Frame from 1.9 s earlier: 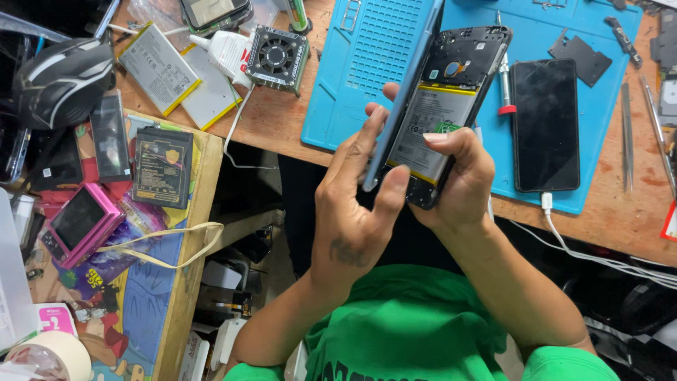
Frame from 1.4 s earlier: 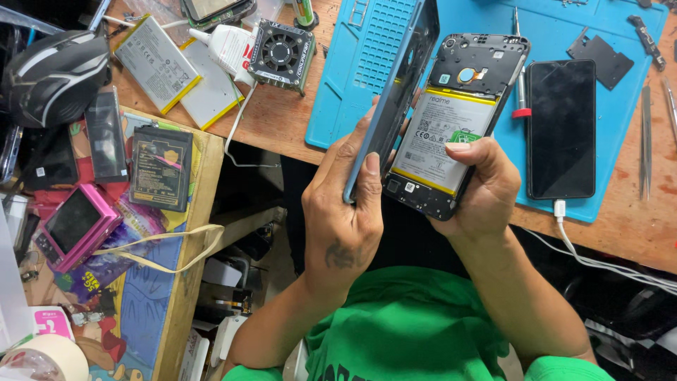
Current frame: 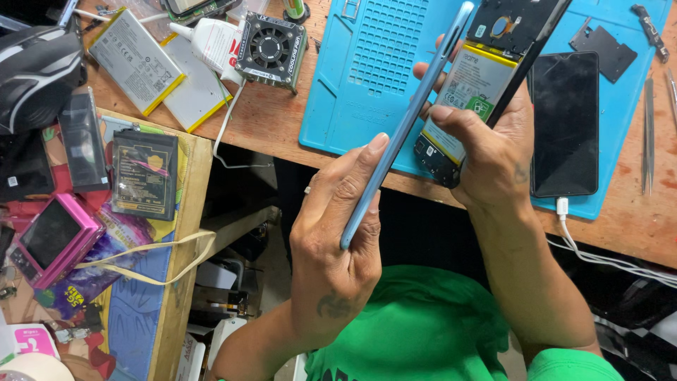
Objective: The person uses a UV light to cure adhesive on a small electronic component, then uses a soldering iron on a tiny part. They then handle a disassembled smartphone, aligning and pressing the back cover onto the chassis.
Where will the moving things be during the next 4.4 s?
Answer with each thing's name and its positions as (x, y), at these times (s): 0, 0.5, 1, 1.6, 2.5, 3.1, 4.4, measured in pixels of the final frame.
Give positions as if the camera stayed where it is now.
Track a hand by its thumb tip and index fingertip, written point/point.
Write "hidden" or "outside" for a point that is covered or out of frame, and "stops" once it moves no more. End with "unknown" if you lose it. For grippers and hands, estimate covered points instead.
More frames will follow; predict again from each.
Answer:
blue phone back cover: (405, 125) (419, 130) (430, 130) (410, 126) (409, 102) (423, 105) (420, 103)
black smartphone chassis with battery: (481, 85) (482, 80) (478, 82) (479, 78) (461, 121) (465, 116) (437, 107)
left hand: (372, 193)/(379, 140) (377, 196)/(387, 148) (380, 192)/(397, 146) (382, 186)/(383, 140) (394, 160)/(388, 112) (399, 174)/(403, 118) (409, 196)/(395, 122)
right hand: (435, 113)/(459, 54) (426, 105)/(453, 48) (430, 103)/(452, 40) (439, 110)/(455, 45) (511, 104)/(442, 79) (509, 100)/(442, 67) (493, 99)/(417, 79)

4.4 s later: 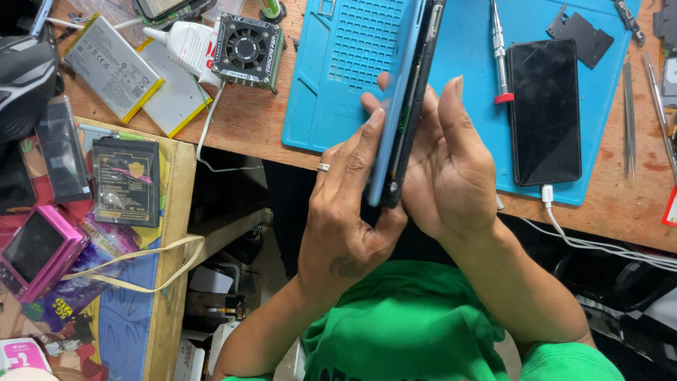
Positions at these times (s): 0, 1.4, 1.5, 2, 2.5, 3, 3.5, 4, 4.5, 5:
blue phone back cover: (396, 101) (382, 103) (386, 103) (383, 101) (394, 101) (362, 95) (380, 106) (385, 106) (395, 107) (400, 106)
black smartphone chassis with battery: (414, 104) (388, 105) (392, 103) (389, 104) (408, 104) (435, 114) (425, 111) (425, 111) (432, 110) (423, 105)
left hand: (391, 194)/(372, 120) (385, 200)/(359, 125) (372, 205)/(359, 122) (370, 197)/(358, 128) (380, 206)/(373, 140) (344, 201)/(344, 129) (374, 203)/(356, 129) (378, 207)/(363, 133) (385, 204)/(377, 136) (414, 222)/(376, 138)
right hand: (468, 93)/(394, 77) (395, 130)/(386, 66) (398, 133)/(386, 64) (403, 142)/(392, 61) (403, 160)/(388, 69) (450, 156)/(410, 51) (440, 156)/(385, 68) (434, 157)/(384, 72) (421, 155)/(385, 78) (401, 147)/(386, 73)

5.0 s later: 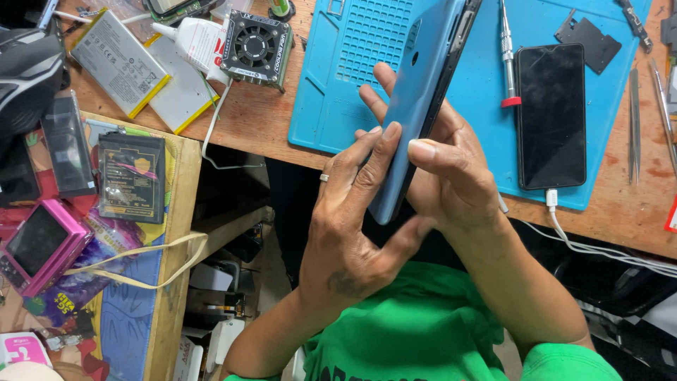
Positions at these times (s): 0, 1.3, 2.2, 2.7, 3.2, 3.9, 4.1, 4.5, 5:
blue phone back cover: (413, 108) (351, 106) (352, 41) (366, 27) (384, 9) hidden hidden hidden hidden
black smartphone chassis with battery: (436, 108) (369, 110) (362, 53) (374, 35) (389, 16) outside outside outside outside
left hand: (424, 225)/(388, 140) (328, 192)/(331, 145) (285, 103)/(288, 76) (276, 65)/(300, 40) (297, 35)/(319, 9) (369, 28)/outside (390, 15)/outside (402, 10)/outside (424, 10)/(422, 29)
right hand: (412, 149)/(398, 74) (444, 68)/(429, 36) (474, 46)/(466, 32) (495, 43)/(491, 29) (503, 27)/(498, 18) (500, 2)/(499, 25) outside/(506, 5) (487, 20)/(482, 1) (483, 30)/(490, 3)

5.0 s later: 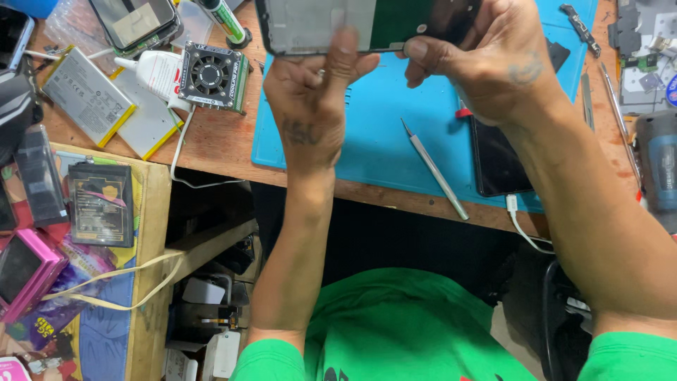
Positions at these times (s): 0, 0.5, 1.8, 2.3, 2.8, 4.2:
black smartphone chassis with battery: (368, 15) (375, 43) (360, 47) (361, 58) (335, 36) (386, 33)
left hand: (355, 35)/(364, 50) (357, 70)/(358, 83) (362, 74)/(356, 84) (355, 70)/(364, 76) (325, 62)/(332, 62) (337, 90)/(341, 71)
right hand: (415, 49)/(422, 22) (435, 46)/(440, 31) (361, 21)/(371, 4) unknown

